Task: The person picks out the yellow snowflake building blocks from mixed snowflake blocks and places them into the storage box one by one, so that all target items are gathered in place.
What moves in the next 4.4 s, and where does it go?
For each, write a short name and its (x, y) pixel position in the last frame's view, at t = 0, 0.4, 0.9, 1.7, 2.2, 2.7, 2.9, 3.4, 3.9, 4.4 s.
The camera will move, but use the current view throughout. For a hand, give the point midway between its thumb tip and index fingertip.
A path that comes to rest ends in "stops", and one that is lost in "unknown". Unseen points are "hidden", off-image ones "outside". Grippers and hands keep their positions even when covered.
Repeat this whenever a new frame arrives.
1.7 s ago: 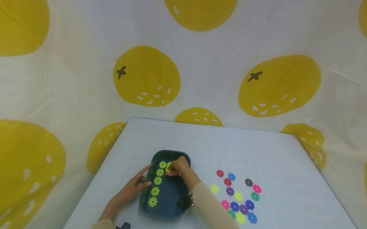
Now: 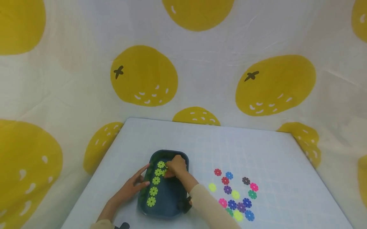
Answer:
right hand: (168, 167) (177, 157) (201, 168) (213, 189) (213, 189) (213, 190) (214, 191) (214, 189) (218, 186) (219, 187)

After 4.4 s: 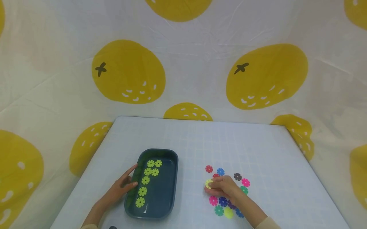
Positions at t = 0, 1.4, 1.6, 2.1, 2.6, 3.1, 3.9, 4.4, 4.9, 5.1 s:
yellow snowflake block: (209, 184) (198, 180) (195, 180) (190, 178) (183, 176) (174, 177) (164, 175) (158, 171) (154, 168) (152, 168)
right hand: (209, 185) (196, 181) (194, 180) (188, 178) (181, 176) (171, 178) (161, 175) (157, 172) (152, 169) (151, 167)

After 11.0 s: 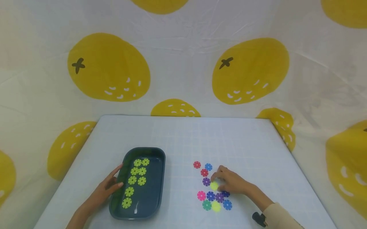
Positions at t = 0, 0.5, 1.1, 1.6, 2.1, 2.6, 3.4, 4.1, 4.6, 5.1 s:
yellow snowflake block: (214, 186) (216, 187) (212, 182) (210, 184) (204, 186) (197, 186) (176, 181) (157, 179) (150, 180) (145, 177)
right hand: (214, 188) (213, 191) (210, 185) (208, 186) (203, 188) (196, 187) (173, 180) (154, 180) (147, 182) (143, 179)

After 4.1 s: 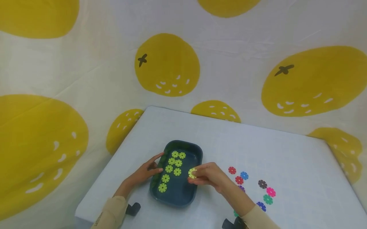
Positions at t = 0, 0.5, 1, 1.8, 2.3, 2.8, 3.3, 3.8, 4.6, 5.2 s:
yellow snowflake block: (193, 173) (187, 172) (182, 168) (176, 165) (174, 166) (173, 168) (174, 174) (176, 180) stops
right hand: (190, 173) (184, 173) (180, 170) (173, 166) (171, 168) (171, 169) (173, 175) (175, 181) (176, 179) (174, 170)

